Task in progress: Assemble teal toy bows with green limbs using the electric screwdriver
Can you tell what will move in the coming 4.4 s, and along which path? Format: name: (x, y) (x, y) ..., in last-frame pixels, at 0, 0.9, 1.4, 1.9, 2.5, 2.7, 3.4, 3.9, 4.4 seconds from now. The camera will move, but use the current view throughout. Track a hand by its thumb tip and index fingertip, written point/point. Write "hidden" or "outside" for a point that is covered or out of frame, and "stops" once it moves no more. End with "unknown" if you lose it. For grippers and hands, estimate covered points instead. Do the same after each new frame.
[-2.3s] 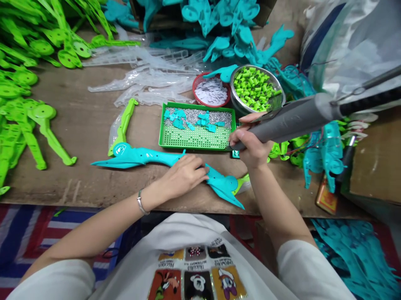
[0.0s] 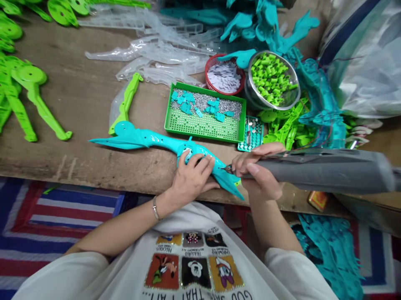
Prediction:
gray electric screwdriver: (310, 171) (317, 181) (316, 176) (317, 175) (318, 173) (326, 169) (328, 165) (325, 149) (286, 114)
left hand: (221, 181)/(215, 160) (221, 168)/(218, 170) (221, 176)/(216, 160) (217, 175)/(218, 164) (212, 166)/(210, 166) (208, 164)/(207, 163) (211, 161)/(206, 162) (213, 167)/(210, 164) (218, 171)/(221, 161)
right hand: (250, 166)/(259, 154) (265, 171)/(273, 161) (249, 167)/(259, 157) unknown

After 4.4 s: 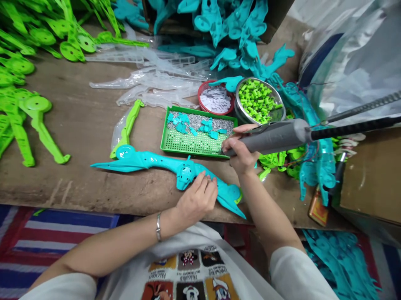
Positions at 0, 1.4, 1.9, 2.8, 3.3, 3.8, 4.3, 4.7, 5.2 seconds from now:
gray electric screwdriver: (271, 137) (271, 177) (258, 164) (266, 137) (278, 162) (259, 166) (249, 159) (281, 143) (260, 133)
left hand: (214, 189)/(217, 179) (222, 202)/(218, 185) stops
right hand: (231, 138)/(237, 132) (221, 175)/(227, 164) (212, 175)/(216, 167) (227, 138)/(235, 134) (228, 161)/(234, 151) (212, 169)/(218, 158) (203, 173)/(211, 165) (231, 146)/(236, 138) (222, 137)/(228, 132)

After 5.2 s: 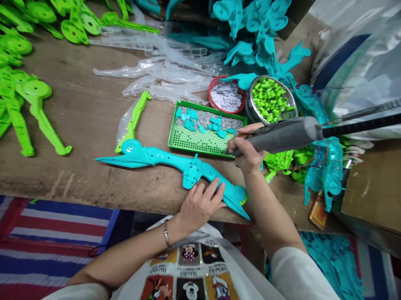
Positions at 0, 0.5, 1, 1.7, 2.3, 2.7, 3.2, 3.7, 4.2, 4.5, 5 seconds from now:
teal toy bow with green limbs: (192, 169) (191, 170) (191, 171) (191, 169) (191, 169) (193, 169) (192, 170) (195, 172) (197, 172) (202, 176) (200, 178)
gray electric screwdriver: (279, 137) (305, 143) (249, 145) (262, 123) (247, 121) (285, 174) (258, 182) (271, 128) (251, 124) (273, 136) (238, 141)
left hand: (224, 203)/(223, 185) (206, 199)/(200, 188) (194, 188)/(183, 175) (192, 186)/(183, 172) (196, 187)/(183, 163) (195, 186)/(187, 161) (189, 183)/(187, 161) (198, 190)/(189, 165) (199, 191)/(192, 166) (202, 198)/(198, 171) (202, 198)/(197, 172)
right hand: (236, 138)/(243, 133) (244, 145)/(251, 137) (193, 159)/(200, 146) (215, 126)/(222, 121) (201, 129)/(208, 122) (205, 183)/(213, 168) (191, 194)/(199, 185) (217, 133)/(220, 138) (205, 129)/(212, 123) (199, 148)/(205, 137) (172, 162)/(181, 148)

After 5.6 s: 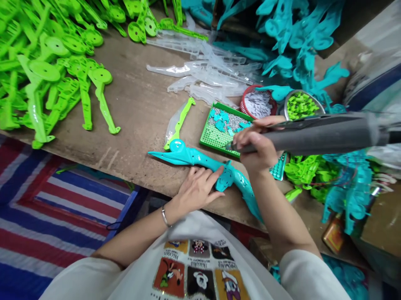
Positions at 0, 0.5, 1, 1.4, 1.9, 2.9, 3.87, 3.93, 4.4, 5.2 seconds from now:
teal toy bow with green limbs: (225, 174) (225, 174) (225, 175) (222, 177) (221, 177) (223, 174) (215, 171) (218, 170) (225, 171) (217, 179)
gray electric screwdriver: (310, 135) (290, 132) (315, 142) (241, 139) (237, 136) (303, 145) stops
left hand: (224, 194)/(223, 168) (225, 193)/(223, 167) (224, 193)/(223, 168) (223, 193)/(218, 177) (223, 192)/(219, 174) (267, 233)/(257, 224) (270, 227)/(260, 225) (272, 232)/(262, 229) (200, 182)/(191, 176) (171, 175)/(179, 175)
right hand: (250, 134)/(250, 132) (248, 130)/(252, 133) (252, 136)/(258, 130) (197, 145)/(201, 138) (203, 144)/(205, 137) (284, 213)/(272, 199) (269, 221)/(265, 206) (270, 218)/(266, 204) (209, 176)/(200, 163) (170, 164)/(168, 145)

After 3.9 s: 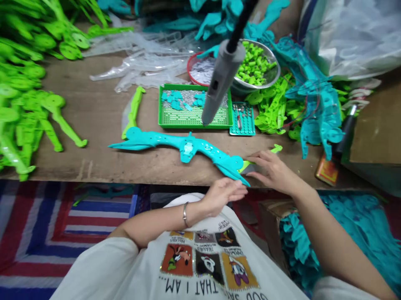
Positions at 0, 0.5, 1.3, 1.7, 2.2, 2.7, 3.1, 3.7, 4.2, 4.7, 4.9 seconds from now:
teal toy bow with green limbs: (188, 147) (195, 145) (184, 154) (191, 161) (197, 161) (188, 149) (188, 154) (194, 161) (200, 149) (203, 141) (203, 142)
left hand: (245, 181)/(242, 184) (161, 159)/(160, 159) (128, 160)/(145, 161) (137, 163)/(151, 163) (140, 163)/(145, 162) (152, 159)/(167, 164) (205, 157)/(202, 145) (155, 165)/(162, 145) (140, 147)/(140, 132) (129, 134)/(129, 122) (131, 134)/(132, 124)
right hand: (248, 172)/(243, 161) (170, 152)/(157, 143) (125, 151)/(123, 137) (98, 165)/(102, 150) (141, 144)/(143, 142) (215, 157)/(215, 151) (214, 162)/(212, 155) (222, 161)/(218, 166) (255, 174)/(257, 161) (261, 163)/(262, 151) (257, 162)/(254, 146)

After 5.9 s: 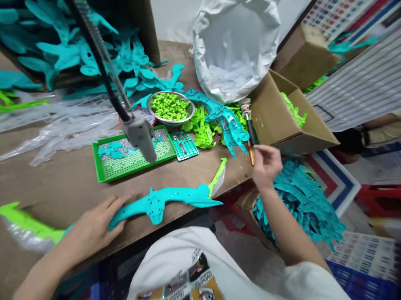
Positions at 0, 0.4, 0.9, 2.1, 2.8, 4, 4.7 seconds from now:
teal toy bow with green limbs: (154, 203) (155, 218) (167, 238) (172, 242) (178, 241) (180, 253) (174, 267)
cloth-wrapped hammer: (249, 123) (249, 122) (265, 119) (244, 211) (209, 189) (121, 214) hidden
left hand: (123, 216)/(134, 195) (125, 241)/(136, 215) (140, 267)/(153, 239) (147, 270)/(157, 240) (149, 251)/(171, 231) (153, 254)/(174, 240) (151, 272)/(166, 258)
right hand: (253, 153)/(253, 148) (245, 123)/(252, 123) (263, 112)/(265, 119) (250, 221)/(243, 213) (207, 204)/(201, 193) (134, 217)/(123, 211) unknown

